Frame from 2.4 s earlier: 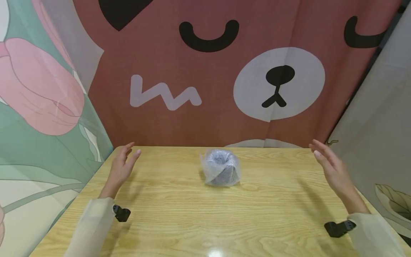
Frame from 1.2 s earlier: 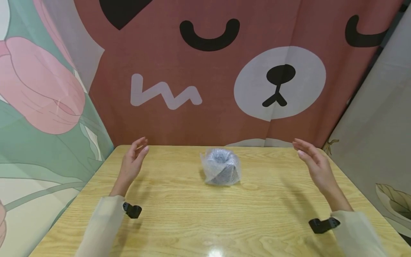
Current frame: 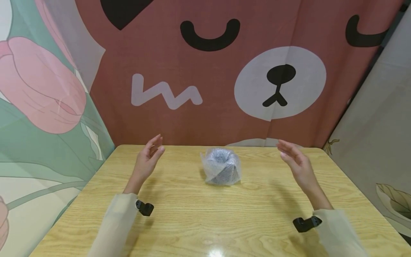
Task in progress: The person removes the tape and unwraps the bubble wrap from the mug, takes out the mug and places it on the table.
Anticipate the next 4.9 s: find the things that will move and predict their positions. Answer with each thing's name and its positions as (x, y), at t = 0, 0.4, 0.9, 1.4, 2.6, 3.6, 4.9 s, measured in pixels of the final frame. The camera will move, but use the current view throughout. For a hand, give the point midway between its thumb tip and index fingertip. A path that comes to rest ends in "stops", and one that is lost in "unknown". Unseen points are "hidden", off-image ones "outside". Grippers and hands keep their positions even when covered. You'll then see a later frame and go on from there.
left hand: (163, 142) (169, 140) (176, 142) (184, 145) (194, 153) (197, 163) (203, 169)
right hand: (282, 147) (277, 148) (270, 150) (262, 152) (248, 155) (239, 156) (233, 156)

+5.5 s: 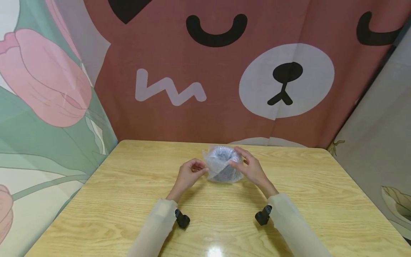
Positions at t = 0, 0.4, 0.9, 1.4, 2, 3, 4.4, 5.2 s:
left hand: (208, 169) (211, 170) (215, 174) (221, 177) (225, 178) (229, 178) (226, 181) (224, 179)

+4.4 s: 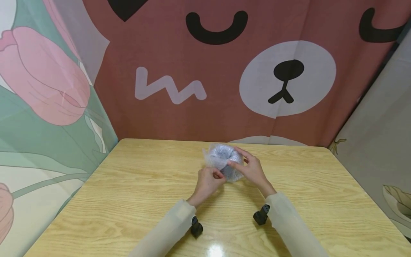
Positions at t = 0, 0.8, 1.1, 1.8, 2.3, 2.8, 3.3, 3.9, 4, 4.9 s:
left hand: (226, 180) (224, 178) (223, 178) (220, 177) (218, 177) (216, 177) (214, 175) (215, 168) (215, 166) (212, 159)

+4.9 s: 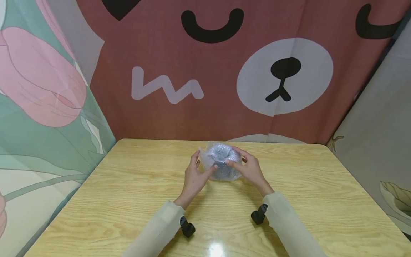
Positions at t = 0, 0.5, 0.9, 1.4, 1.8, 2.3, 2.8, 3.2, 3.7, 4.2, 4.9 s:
clear bubble wrap sheet: (219, 161) (219, 161) (218, 161) (217, 162) (217, 162) (215, 162) (214, 162) (213, 163) stops
left hand: (209, 158) (207, 156) (204, 156) (202, 157) (200, 158) (198, 159) (193, 161) (188, 162) (186, 162) (183, 162) (182, 162)

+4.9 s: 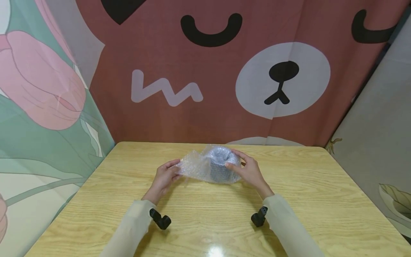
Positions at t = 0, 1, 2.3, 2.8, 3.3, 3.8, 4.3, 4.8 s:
left hand: (181, 165) (180, 164) (199, 150) (210, 154) (216, 157) stops

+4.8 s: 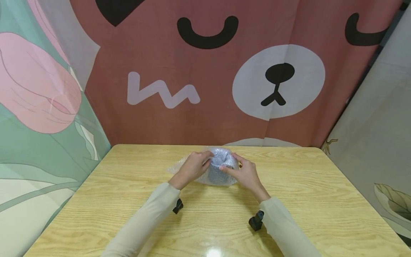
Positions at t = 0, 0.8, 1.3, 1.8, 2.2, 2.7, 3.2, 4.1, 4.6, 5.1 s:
clear bubble wrap sheet: (213, 169) (212, 169) (212, 169) (212, 168) (211, 168) (211, 167) (210, 165) (209, 160) stops
left hand: (214, 159) (214, 155) (213, 157) (213, 155) (212, 152) (210, 149) (208, 145) (205, 141) (202, 139) (200, 139)

